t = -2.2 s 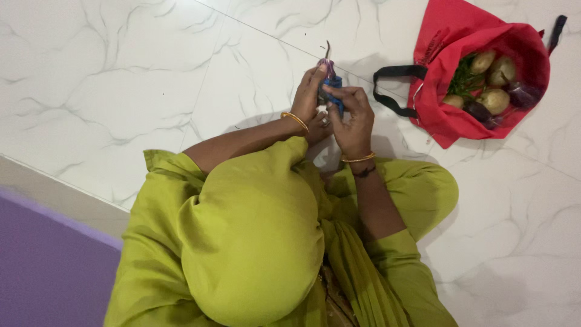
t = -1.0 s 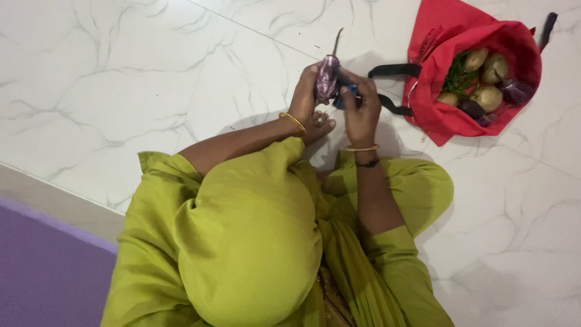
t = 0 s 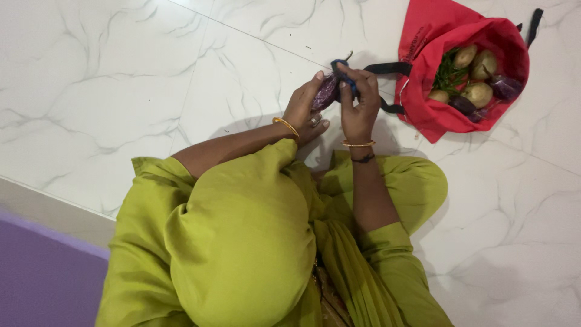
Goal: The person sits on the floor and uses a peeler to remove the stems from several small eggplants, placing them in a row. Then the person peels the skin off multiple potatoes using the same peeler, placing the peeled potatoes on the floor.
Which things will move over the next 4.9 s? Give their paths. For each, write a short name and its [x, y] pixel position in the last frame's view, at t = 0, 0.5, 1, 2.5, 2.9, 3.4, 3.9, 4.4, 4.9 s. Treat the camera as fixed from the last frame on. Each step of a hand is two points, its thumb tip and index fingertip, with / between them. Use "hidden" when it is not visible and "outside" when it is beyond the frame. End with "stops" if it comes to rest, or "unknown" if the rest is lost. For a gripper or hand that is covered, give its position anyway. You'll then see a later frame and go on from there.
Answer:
striped purple eggplant: [327, 92] [325, 94] [315, 93] [314, 75] [297, 57] [265, 31] [260, 18] [258, 19] [253, 24]
small dark eggplant: [463, 106] [463, 106] [463, 106] [463, 106] [463, 106] [460, 99] [458, 95] [464, 101] [324, 87]
blue scrubbing pad: [346, 77] [341, 77] [330, 87] [322, 97] [309, 92] [451, 95] [449, 112] [455, 113] [350, 95]
left hand: [337, 103]/[331, 87] [325, 120]/[321, 76] [307, 73]/[311, 84] [319, 69]/[316, 61] [304, 49]/[300, 42] [277, 35]/[264, 23] [262, 34]/[253, 11] [270, 32]/[249, 5] [334, 50]/[357, 75]
right hand: [343, 84]/[343, 66] [341, 85]/[339, 67] [327, 89]/[325, 72] [328, 87]/[324, 78] [316, 91]/[310, 87] [454, 77]/[458, 77] [454, 101]/[467, 88] [452, 107]/[482, 97] [332, 96]/[342, 74]

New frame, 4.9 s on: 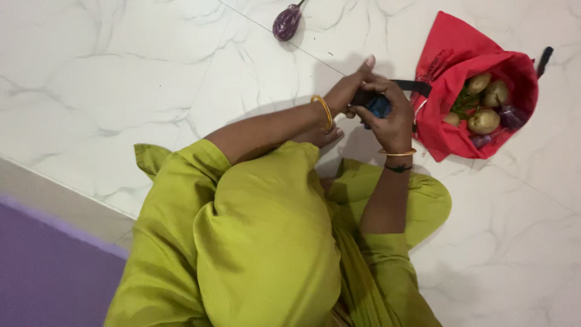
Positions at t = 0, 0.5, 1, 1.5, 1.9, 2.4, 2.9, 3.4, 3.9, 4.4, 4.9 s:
small dark eggplant: [363, 97] [362, 93] [360, 88] [359, 91] [363, 92] [360, 94] [360, 96] [351, 92] [350, 92] [347, 82] [345, 77]
blue scrubbing pad: [377, 108] [370, 87] [375, 86] [374, 81] [378, 79] [371, 85] [368, 89] [360, 92] [357, 92] [346, 98] [347, 97]
left hand: [369, 60]/[383, 89] [353, 64]/[361, 92] [346, 64]/[359, 75] [351, 66]/[359, 78] [354, 68]/[361, 88] [348, 70]/[353, 91] [344, 76]/[342, 99] [334, 69]/[339, 89] [333, 69]/[339, 89] [324, 62]/[333, 84] [318, 59]/[331, 75]
right hand: [358, 105]/[374, 85] [369, 92]/[388, 72] [370, 85]/[378, 74] [368, 89]/[375, 73] [371, 84]/[379, 71] [367, 85]/[375, 70] [359, 87]/[368, 71] [354, 92]/[359, 75] [350, 92]/[356, 78] [342, 101]/[342, 84] [338, 99]/[344, 79]

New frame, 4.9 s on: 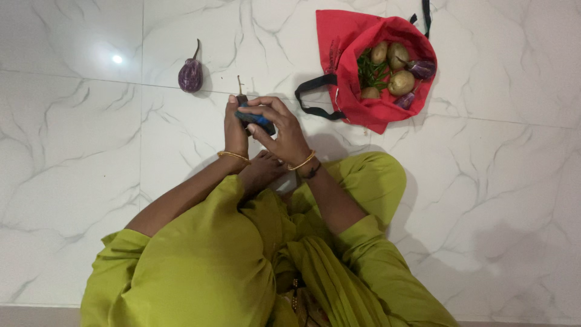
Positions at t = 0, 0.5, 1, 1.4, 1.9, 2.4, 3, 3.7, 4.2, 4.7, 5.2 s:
small dark eggplant: [243, 107] [246, 112] [253, 119] [252, 120] [242, 109] [239, 111] [235, 110] [241, 115] [234, 112] [234, 110] [246, 116]
blue scrubbing pad: [257, 121] [261, 115] [266, 113] [264, 114] [256, 122] [251, 119] [247, 120] [255, 120] [250, 120] [258, 118] [258, 109]
left hand: [227, 99]/[247, 105] [230, 99]/[250, 111] [237, 100]/[255, 118] [237, 102]/[256, 120] [227, 98]/[246, 110] [224, 98]/[240, 103] [220, 98]/[233, 106] [231, 103]/[246, 114] [224, 101]/[232, 104] [239, 103]/[238, 105] [238, 106]/[249, 108]
right hand: [252, 126]/[244, 109] [253, 116]/[248, 102] [257, 110]/[252, 98] [256, 114]/[250, 101] [249, 122]/[242, 111] [250, 123]/[242, 110] [245, 126]/[241, 112] [249, 122]/[245, 109] [247, 125]/[244, 112] [250, 119]/[248, 106] [255, 113]/[253, 100]

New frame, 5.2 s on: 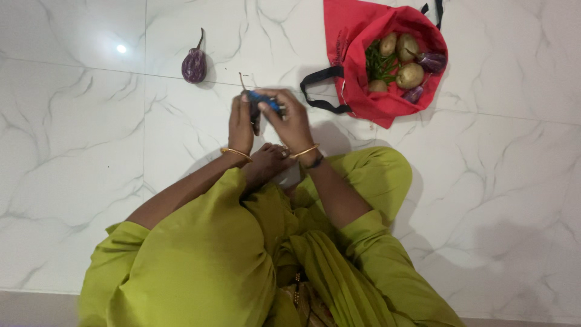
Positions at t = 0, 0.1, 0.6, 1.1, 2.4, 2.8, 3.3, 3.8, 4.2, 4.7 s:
small dark eggplant: [251, 107] [245, 104] [257, 117] [260, 112] [250, 106] [264, 106] [251, 103] [261, 115] [250, 108] [249, 108]
blue scrubbing pad: [264, 101] [258, 109] [266, 105] [271, 98] [266, 106] [276, 98] [266, 105] [271, 105] [264, 110] [262, 110]
left hand: [243, 97]/[254, 99] [234, 94]/[243, 89] [244, 100]/[259, 110] [247, 99]/[264, 113] [241, 92]/[250, 95] [253, 97]/[266, 114] [241, 92]/[254, 100] [248, 97]/[267, 121] [237, 94]/[255, 97] [234, 93]/[247, 98]

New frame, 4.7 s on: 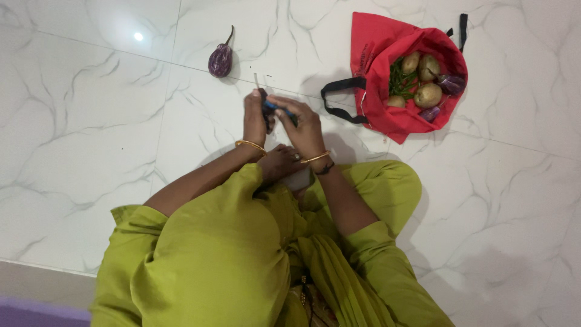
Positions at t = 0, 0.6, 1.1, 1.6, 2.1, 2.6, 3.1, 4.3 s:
small dark eggplant: [265, 106] [264, 104] [283, 111] [252, 67] [237, 67] [234, 71] [230, 75] [218, 82]
striped purple eggplant: [452, 84] [452, 84] [452, 84] [452, 84] [452, 84] [452, 84] [447, 74] [388, 84]
blue scrubbing pad: [281, 110] [279, 110] [294, 102] [290, 104] [290, 105] [399, 73] hidden [380, 115]
left hand: [253, 90]/[264, 97] [252, 90]/[263, 101] [278, 102]/[285, 112] [264, 79]/[264, 56] [240, 83]/[240, 73] [238, 78]/[246, 52] [235, 88]/[231, 63] [281, 85]/[273, 64]
right hand: [276, 110]/[271, 98] [277, 111]/[271, 98] [289, 103]/[284, 90] [286, 105]/[281, 93] [285, 105]/[281, 93] [393, 73]/[401, 61] [448, 80]/[453, 65] [412, 78]/[390, 73]

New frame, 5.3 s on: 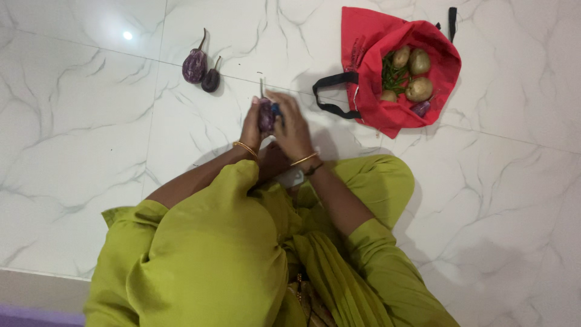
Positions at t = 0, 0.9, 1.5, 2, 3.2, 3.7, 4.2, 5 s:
striped purple eggplant: [265, 115] [252, 112] [250, 114] [253, 116] [259, 116] [268, 125] [269, 126] [257, 107]
blue scrubbing pad: [276, 112] [248, 112] [254, 123] [260, 121] [266, 107] [270, 106] [271, 105] [259, 112]
left hand: [253, 98]/[271, 103] [237, 102]/[255, 112] [234, 98]/[250, 105] [242, 100]/[258, 109] [256, 102]/[258, 106] [258, 106]/[267, 124] [263, 107]/[272, 123] [248, 93]/[264, 102]
right hand: [280, 117]/[267, 92] [259, 123]/[246, 108] [265, 127]/[255, 119] [268, 121]/[262, 116] [276, 113]/[274, 107] [279, 111]/[277, 106] [282, 111]/[281, 108] [265, 123]/[267, 117]

